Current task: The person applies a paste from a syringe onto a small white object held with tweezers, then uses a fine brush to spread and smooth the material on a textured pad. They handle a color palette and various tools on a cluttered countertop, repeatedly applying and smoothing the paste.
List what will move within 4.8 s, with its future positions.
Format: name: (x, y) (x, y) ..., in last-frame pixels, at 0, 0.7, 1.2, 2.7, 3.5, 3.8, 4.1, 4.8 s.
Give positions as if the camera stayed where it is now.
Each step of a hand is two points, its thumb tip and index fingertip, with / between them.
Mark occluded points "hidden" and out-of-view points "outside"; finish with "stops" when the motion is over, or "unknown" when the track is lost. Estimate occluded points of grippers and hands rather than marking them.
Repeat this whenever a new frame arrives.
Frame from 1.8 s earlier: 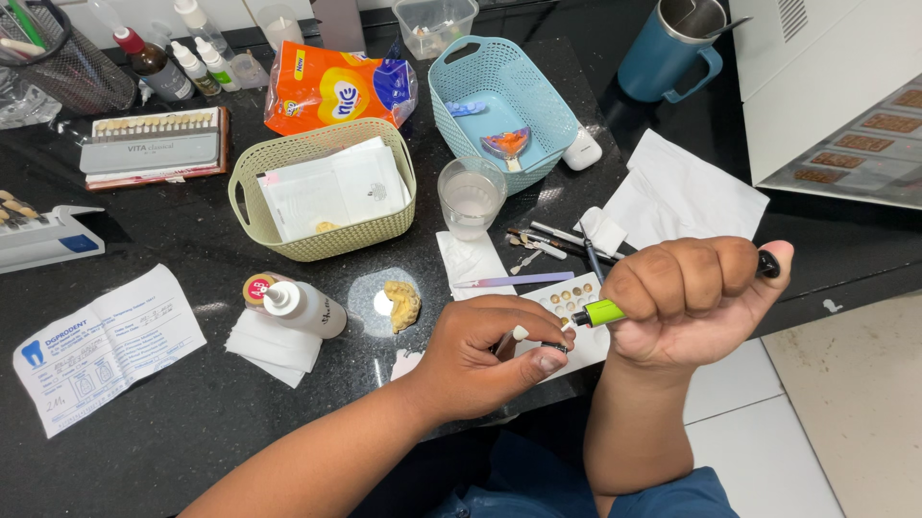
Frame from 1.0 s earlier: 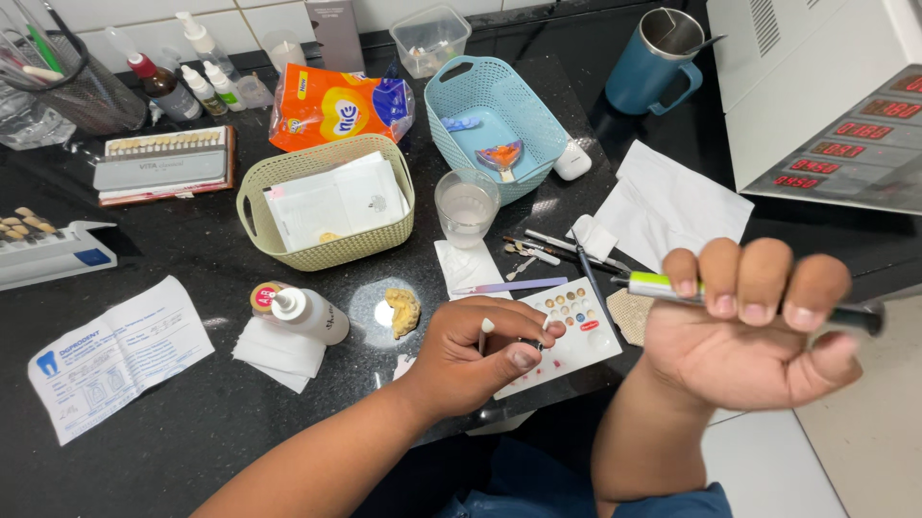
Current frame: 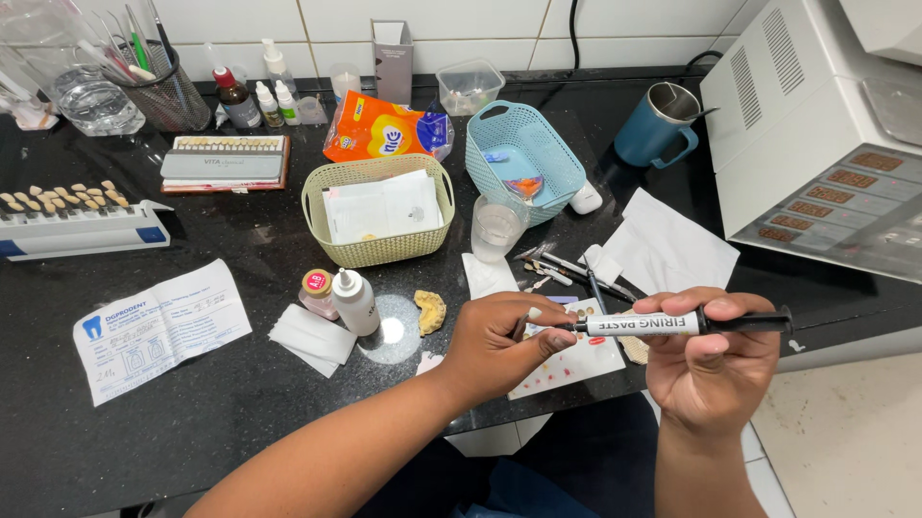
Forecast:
firing paste syringe: (674, 324) (662, 332) (666, 254) (617, 253) stops
steel ring-handled forceps: (521, 329) hidden hidden (514, 334) hidden hidden hidden (520, 348)
white dental crown: (533, 312) hidden hidden (526, 317) hidden hidden hidden (528, 334)
small white dental piece on a pin: hidden hidden hidden (579, 331) (573, 356) (576, 361) (576, 361) (572, 352)
left hand: (570, 340)/(570, 323) (566, 342)/(567, 321) (579, 359)/(579, 319) (559, 348)/(568, 341) (562, 367)/(544, 346) (564, 369)/(548, 350) (565, 370)/(550, 352) (561, 360)/(545, 339)
right hand: (712, 344)/(708, 314) (681, 309)/(687, 341) (663, 263)/(683, 252) (589, 348)/(592, 328) (583, 369)/(584, 344) (586, 368)/(584, 348) (588, 367)/(591, 350) (579, 368)/(581, 348)

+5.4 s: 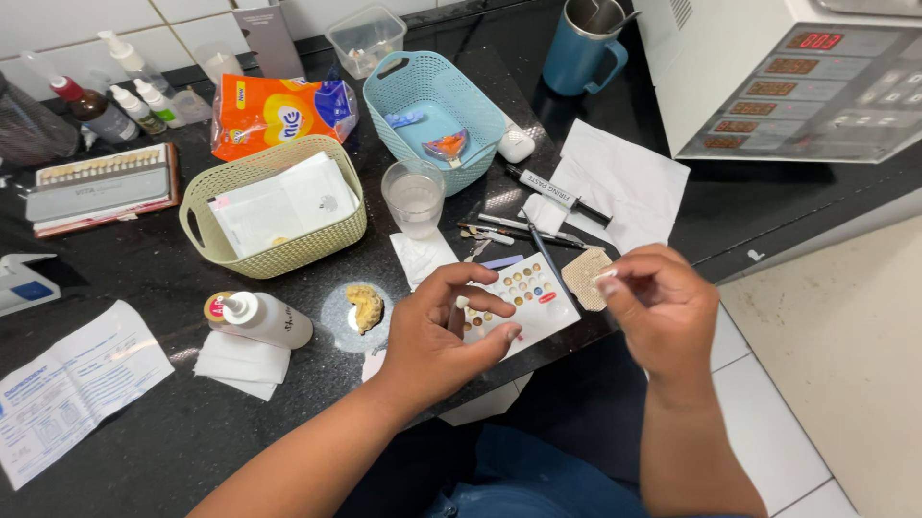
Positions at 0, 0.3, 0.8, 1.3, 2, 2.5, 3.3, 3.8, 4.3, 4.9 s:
steel ring-handled forceps: (454, 318) (451, 316) (450, 315) (452, 316) (467, 323) (472, 319) (385, 428) (354, 428) (372, 382) (342, 413)
white dental crown: (461, 301) (458, 299) (457, 298) (460, 299) (461, 272) (461, 268) (341, 378) (324, 387) (333, 380) (345, 371)
left hand: (512, 336)/(497, 278) (510, 329)/(496, 277) (505, 328)/(493, 285) (504, 331)/(494, 288) (461, 308)/(474, 312) (471, 311)/(470, 307) (366, 409)/(377, 397) (349, 432)/(359, 414) (376, 404)/(389, 383) (338, 419)/(359, 401)
right hand: (603, 280)/(610, 275) (601, 285)/(607, 273) (594, 282)/(596, 271) (599, 290)/(597, 264) (497, 367)/(491, 345) (500, 358)/(502, 343) (646, 317)/(647, 306) (682, 212)/(667, 190) (784, 338)/(773, 307) (536, 350)/(519, 345)

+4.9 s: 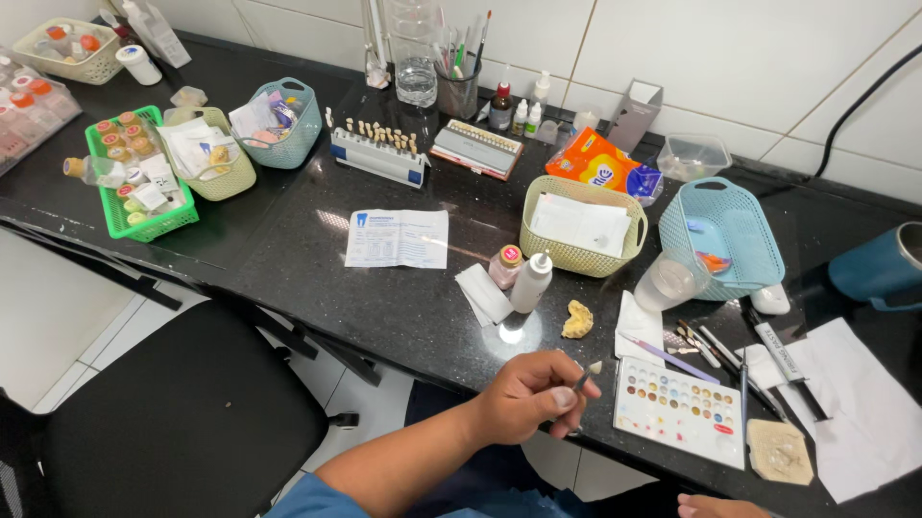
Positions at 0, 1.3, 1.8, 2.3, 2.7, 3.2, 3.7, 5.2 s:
steel ring-handled forceps: (572, 393) (474, 335) (453, 320) (541, 389) (661, 507) (721, 469) (786, 478) (686, 475)
white dental crown: (595, 368) (479, 317) (509, 324) (549, 332) (697, 460) (748, 412) (869, 462) (741, 421)
curved metal tweezers: hidden (479, 56) (526, 0) outside outside outside outside (788, 490)
left hand: (568, 394)/(587, 395) (470, 332)/(480, 336) (449, 315)/(461, 311) (535, 374)/(553, 376) (663, 502)/(684, 493) (725, 459)/(743, 456) (751, 514)/(757, 476) outside/(696, 504)
right hand: (679, 498)/(661, 479) (467, 35)/(471, 42) outside (721, 446)/(683, 457) outside outside outside (788, 515)/(773, 483)

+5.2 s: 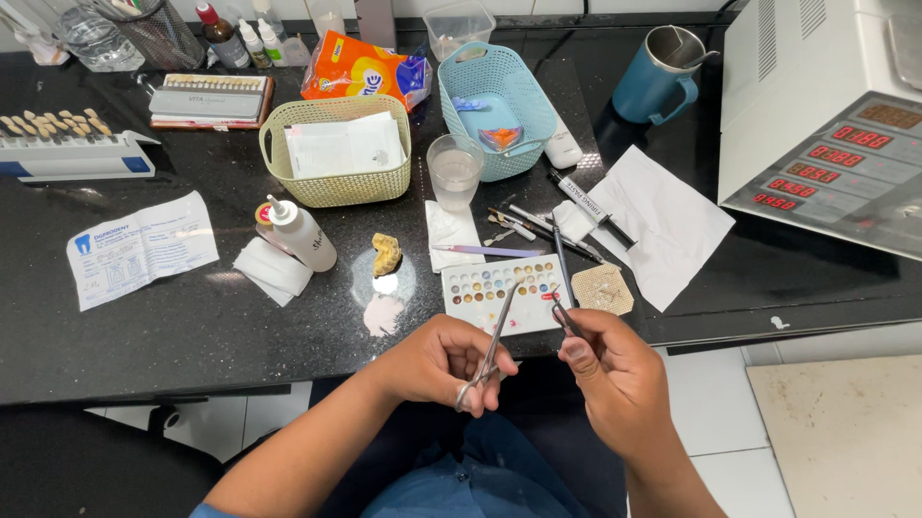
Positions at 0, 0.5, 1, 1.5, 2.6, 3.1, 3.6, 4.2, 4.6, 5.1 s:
steel ring-handled forceps: (491, 350) (492, 370) (491, 372) (487, 380) (488, 381) (487, 381) (492, 389) (499, 393) stops
white dental crown: (520, 276) (537, 309) (539, 317) (540, 327) (540, 329) (541, 327) (540, 334) (542, 337) stops
curved metal tweezers: (568, 319) (616, 332) (601, 324) (575, 336) (567, 341) (563, 341) (562, 349) stops
left hand: (478, 401)/(509, 370) (474, 423)/(507, 389) (470, 425)/(506, 393) (460, 429)/(500, 400) (459, 430)/(499, 403) (463, 430)/(500, 404) (469, 439)/(512, 405) (484, 439)/(523, 400) (485, 443)/(527, 402) (487, 448)/(529, 409)
right hand: (568, 342)/(560, 318) (603, 342)/(609, 320) (599, 351)/(590, 321) (582, 356)/(565, 332) (574, 355)/(554, 340) (571, 354)/(549, 340) (564, 358)/(549, 347) (567, 357)/(556, 349) stops

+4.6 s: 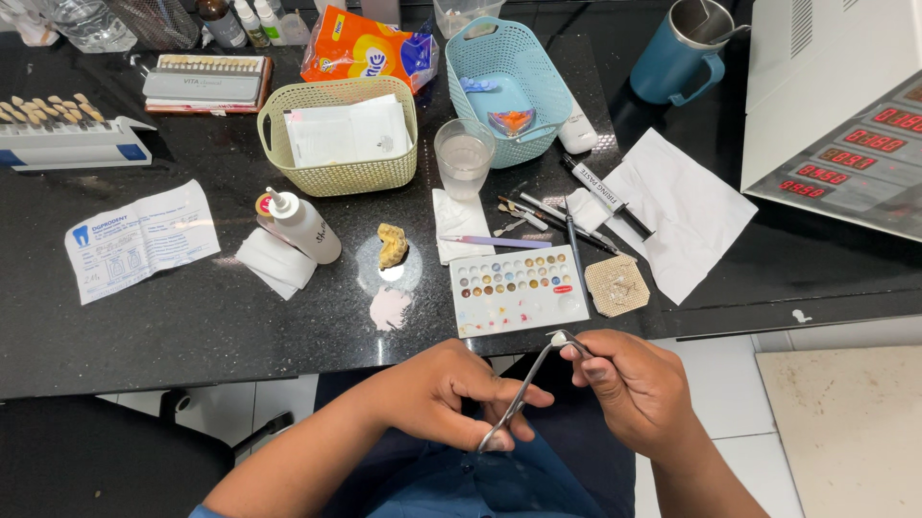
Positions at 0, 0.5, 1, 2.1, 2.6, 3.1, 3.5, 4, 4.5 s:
steel ring-handled forceps: (517, 399) (516, 402) (496, 386) (469, 369) stops
white dental crown: (559, 340) (559, 341) (620, 305) (627, 282) stops
curved metal tweezers: (581, 351) (582, 351) (630, 323) (649, 301) stops
left hand: (499, 446)/(543, 404) (500, 452)/(545, 411) (487, 436)/(525, 384) (472, 408)/(497, 354) stops
right hand: (588, 358)/(573, 348) (589, 359)/(573, 352) (634, 333)/(614, 324) (650, 315)/(657, 307) stops

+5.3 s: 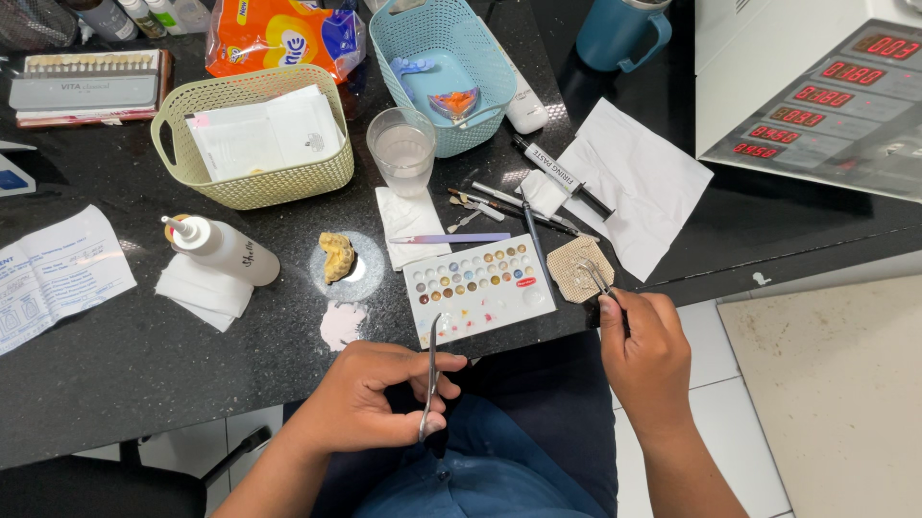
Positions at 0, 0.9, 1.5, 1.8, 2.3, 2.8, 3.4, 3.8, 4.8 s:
steel ring-handled forceps: (432, 378) (433, 381) (427, 370) (422, 376) (352, 413) (388, 416) (349, 316) (303, 294) (278, 298)
curved metal tweezers: (602, 285) (605, 289) (650, 280) (653, 300) (658, 303) (559, 235) (478, 163) stops
dark blue-handled fine brush: (536, 243) (536, 243) (536, 243) (536, 243) (536, 243) (536, 243) (536, 243) (549, 244) (649, 312)
left hand: (440, 420)/(461, 367) (441, 423)/(461, 368) (440, 414)/(455, 361) (439, 415)/(447, 362) (383, 457)/(383, 409) (418, 457)/(415, 409) (369, 375)/(351, 330) (330, 332)/(312, 297) (305, 341)/(289, 306)
right hand: (604, 298)/(610, 292) (602, 300)/(614, 291) (650, 302)/(643, 289) (655, 340)/(647, 310) (657, 366)/(658, 330) (585, 291)/(578, 257) (517, 188)/(506, 175) (542, 210)/(566, 191) (589, 303)/(579, 252)

